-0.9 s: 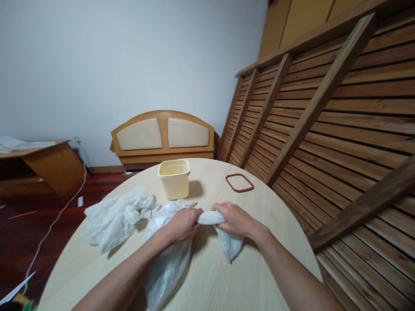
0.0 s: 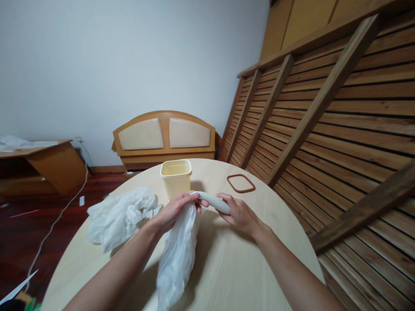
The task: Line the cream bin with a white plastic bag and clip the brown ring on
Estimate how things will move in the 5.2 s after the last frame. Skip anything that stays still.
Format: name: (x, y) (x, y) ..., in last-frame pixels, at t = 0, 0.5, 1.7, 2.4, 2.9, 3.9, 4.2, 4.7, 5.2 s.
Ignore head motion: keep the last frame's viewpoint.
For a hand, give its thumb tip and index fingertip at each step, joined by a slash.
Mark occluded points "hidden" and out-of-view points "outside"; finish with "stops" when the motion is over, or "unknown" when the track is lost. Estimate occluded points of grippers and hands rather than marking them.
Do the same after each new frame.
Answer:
white plastic bag: (182, 240) (199, 241) (202, 244) (201, 245) (202, 247) stops
left hand: (201, 193)/(205, 205) (205, 205)/(205, 191) (214, 209)/(216, 207) (204, 212)/(208, 205) (201, 207)/(198, 196) (209, 207)/(207, 204) (207, 212)/(209, 207) (211, 214)/(210, 203) (209, 211)/(207, 200)
right hand: (220, 211)/(215, 198) (221, 212)/(206, 206) (213, 212)/(219, 191) (217, 214)/(210, 204) (215, 216)/(209, 214) (214, 217)/(206, 218) (213, 214)/(208, 211) (216, 210)/(211, 207) (212, 208)/(212, 201)

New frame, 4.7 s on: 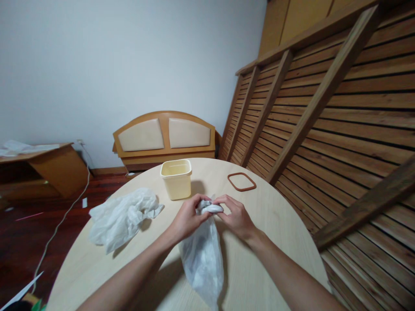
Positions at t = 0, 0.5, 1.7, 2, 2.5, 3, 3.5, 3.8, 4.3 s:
white plastic bag: (204, 251) (203, 249) (203, 247) (202, 244) (201, 248) (202, 250) (202, 249) (212, 239) (217, 239)
left hand: (211, 213)/(211, 202) (210, 209)/(208, 199) (211, 204)/(209, 203) (209, 201)/(207, 203) (211, 204)/(209, 201) (210, 208)/(209, 205) (211, 208)/(206, 210) (211, 218)/(206, 199) (212, 232)/(211, 208)
right hand: (217, 209)/(212, 205) (213, 207)/(213, 200) (215, 202)/(215, 202) (214, 207)/(210, 201) (209, 211)/(209, 207) (212, 204)/(212, 205) (214, 209)/(213, 201) (222, 204)/(216, 198) (212, 242)/(204, 205)

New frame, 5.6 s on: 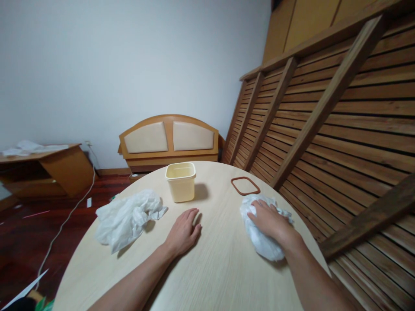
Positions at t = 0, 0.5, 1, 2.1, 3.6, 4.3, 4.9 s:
white plastic bag: (263, 228) (257, 210) hidden (278, 217) stops
white plastic bag: (128, 219) (128, 219) (128, 219) (126, 222) (191, 225) (194, 229) (197, 220)
left hand: (199, 224)/(200, 212) (199, 225)/(200, 213) (199, 225)/(201, 217) (162, 216)/(159, 209) (175, 205)/(177, 208) (185, 218)/(191, 222) (172, 236)/(179, 207)
right hand: (250, 212)/(250, 207) (245, 199)/(245, 193) unknown

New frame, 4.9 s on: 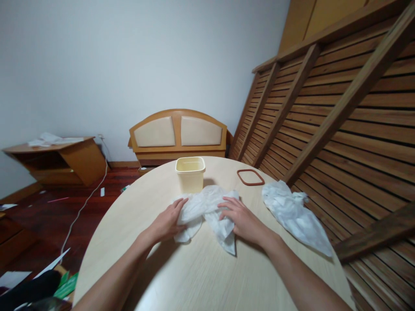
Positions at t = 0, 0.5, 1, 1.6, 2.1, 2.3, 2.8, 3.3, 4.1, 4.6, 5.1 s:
white plastic bag: (209, 213) (217, 201) (213, 201) (221, 207) (225, 216) (224, 218) (230, 221) (227, 220) (220, 219) (237, 203) (235, 203)
cream plastic bin: (191, 175) (191, 175) (191, 175) (191, 175) (191, 175) (191, 175) (191, 175) (191, 175) (192, 176) (190, 182) (194, 186)
left hand: (183, 227)/(189, 200) (173, 208)/(180, 190) (177, 202)/(178, 190) (202, 230)/(205, 219) (206, 251)/(209, 248) (206, 239)/(210, 214) (205, 244)/(211, 225) (198, 227)/(200, 211) (185, 176)/(186, 175) (182, 198)/(186, 197) (188, 205)/(193, 203)
right hand: (232, 222)/(220, 222) (261, 213)/(241, 203) (242, 214)/(238, 213) (250, 208)/(249, 210) (250, 212)/(242, 210) (237, 219)/(230, 198) (219, 248)/(210, 208) (222, 242)/(212, 210) (227, 216)/(222, 212) (250, 197)/(246, 192) (244, 198)/(237, 194)

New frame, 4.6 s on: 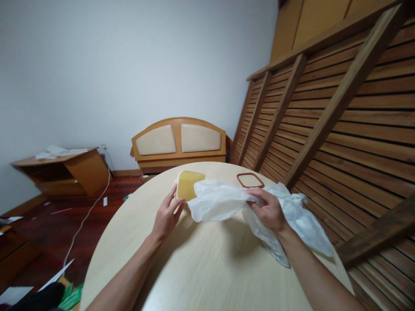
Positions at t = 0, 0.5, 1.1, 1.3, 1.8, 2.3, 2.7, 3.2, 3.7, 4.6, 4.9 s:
white plastic bag: (233, 205) (232, 205) (238, 207) (241, 215) (251, 228) (246, 248) (243, 244) (247, 248) (238, 252) (233, 253) (233, 252)
cream plastic bin: (189, 187) (194, 190) (197, 195) (199, 196) (201, 197) (206, 202) (206, 201) (207, 201) (206, 200) (207, 200) (211, 203)
left hand: (182, 203)/(186, 202) (188, 210)/(193, 207) (194, 214)/(198, 213) (195, 215)/(198, 213) (200, 218)/(203, 217) (208, 228)/(208, 227) (204, 224)/(205, 225) (204, 226)/(205, 227) (204, 226)/(205, 227) (201, 223)/(205, 222) (203, 224)/(213, 211)
right hand: (246, 199)/(242, 194) (241, 201)/(234, 197) (243, 197)/(239, 191) (240, 200)/(232, 194) (231, 207)/(222, 200) (219, 220)/(216, 203) (236, 207)/(229, 199) (249, 201)/(252, 206) (240, 213)/(238, 215) (243, 225)/(243, 226) (235, 206)/(237, 209)

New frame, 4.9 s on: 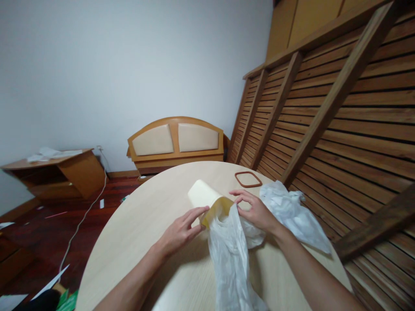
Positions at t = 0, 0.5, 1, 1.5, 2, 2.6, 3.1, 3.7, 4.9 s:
white plastic bag: (232, 252) (236, 254) (239, 257) (226, 255) (232, 255) (229, 255) (219, 251) (223, 257) (218, 244)
cream plastic bin: (209, 203) (212, 205) (210, 206) (209, 207) (214, 210) (214, 213) (214, 213) (212, 213) (207, 215)
left hand: (202, 225)/(211, 212) (209, 237)/(215, 232) (226, 249)/(226, 241) (203, 219)/(202, 226) (203, 216)/(202, 218) (195, 210)/(194, 212) (189, 207)/(189, 208) (209, 231)/(212, 227) (185, 204)/(184, 208)
right hand: (233, 206)/(235, 208) (234, 201)/(232, 201) (230, 205)/(228, 207) (231, 209)/(227, 207) (233, 211)/(230, 198) (247, 213)/(249, 217) (239, 204)/(240, 210) (225, 204)/(225, 206) (232, 193)/(232, 192)

